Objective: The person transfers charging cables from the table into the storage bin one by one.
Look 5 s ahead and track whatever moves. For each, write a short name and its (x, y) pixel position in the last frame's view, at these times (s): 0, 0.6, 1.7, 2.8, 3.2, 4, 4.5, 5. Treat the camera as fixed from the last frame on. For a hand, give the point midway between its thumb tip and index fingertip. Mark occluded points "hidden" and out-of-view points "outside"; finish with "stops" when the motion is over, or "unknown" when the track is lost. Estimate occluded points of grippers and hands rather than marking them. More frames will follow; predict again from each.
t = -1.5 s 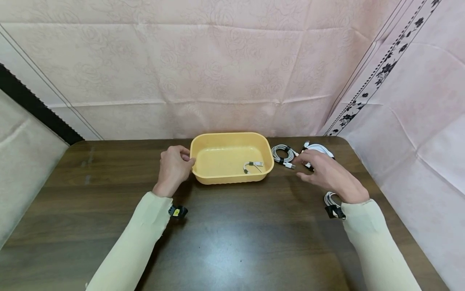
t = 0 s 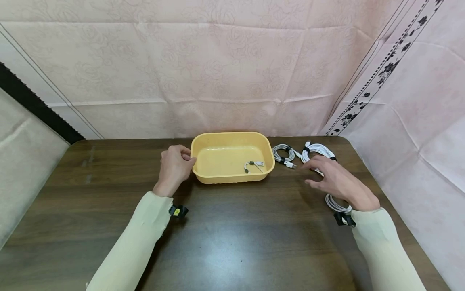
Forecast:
right hand: (301, 176) (307, 179) (314, 183) (319, 190) (321, 191) (322, 194) stops

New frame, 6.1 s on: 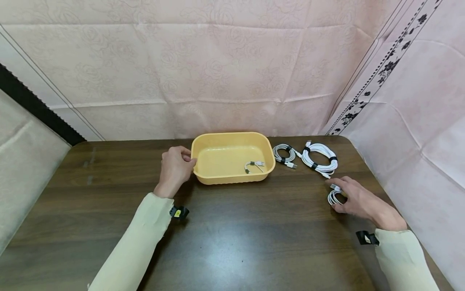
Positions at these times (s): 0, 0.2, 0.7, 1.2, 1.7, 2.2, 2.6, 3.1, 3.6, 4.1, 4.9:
small coiled white charging cable: (337, 196) (337, 196) (336, 195) (335, 194) (334, 192) (333, 191) (331, 190) (329, 187) (329, 185) (326, 184) (324, 182)
right hand: (327, 194) (327, 194) (328, 194) (327, 192) (325, 190) (324, 189) (323, 187) (321, 185) (320, 183) stops

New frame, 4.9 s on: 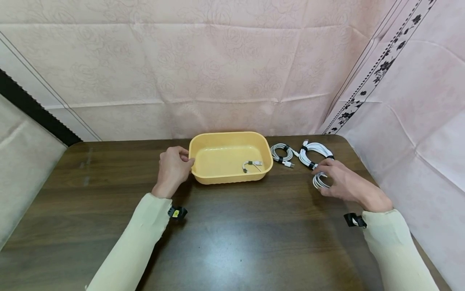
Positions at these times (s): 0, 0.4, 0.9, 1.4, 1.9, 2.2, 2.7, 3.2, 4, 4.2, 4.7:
small coiled white charging cable: (321, 181) (319, 179) (318, 177) (317, 175) (315, 173) (314, 171) (312, 169) (307, 166) (299, 162) (296, 161) (290, 159)
right hand: (315, 181) (313, 179) (312, 177) (311, 175) (307, 172) (306, 171) (304, 170) (299, 168) (291, 161) (287, 161) (283, 160)

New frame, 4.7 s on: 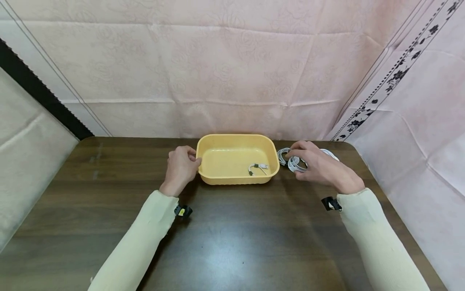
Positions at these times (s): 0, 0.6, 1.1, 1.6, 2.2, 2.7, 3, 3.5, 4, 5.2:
small coiled white charging cable: (297, 164) (291, 163) (288, 162) (284, 160) (280, 157) (276, 157) (275, 156) (270, 155) (268, 155) (263, 154)
right hand: (290, 165) (284, 163) (281, 162) (276, 159) (272, 157) (269, 157) (268, 156) (263, 156) (260, 156) (257, 154)

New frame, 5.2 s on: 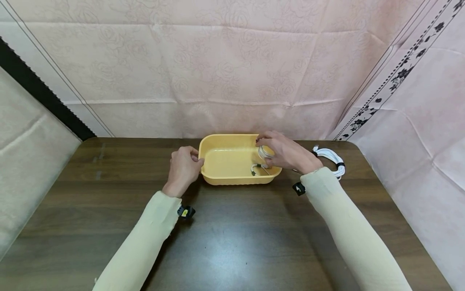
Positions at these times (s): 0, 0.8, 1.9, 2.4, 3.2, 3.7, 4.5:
small coiled white charging cable: (266, 154) (263, 153) (259, 152) (257, 152) (254, 153) (253, 155) (253, 157)
right hand: (259, 154) (255, 153) (253, 153) (250, 154) (248, 154) (246, 155) (246, 158)

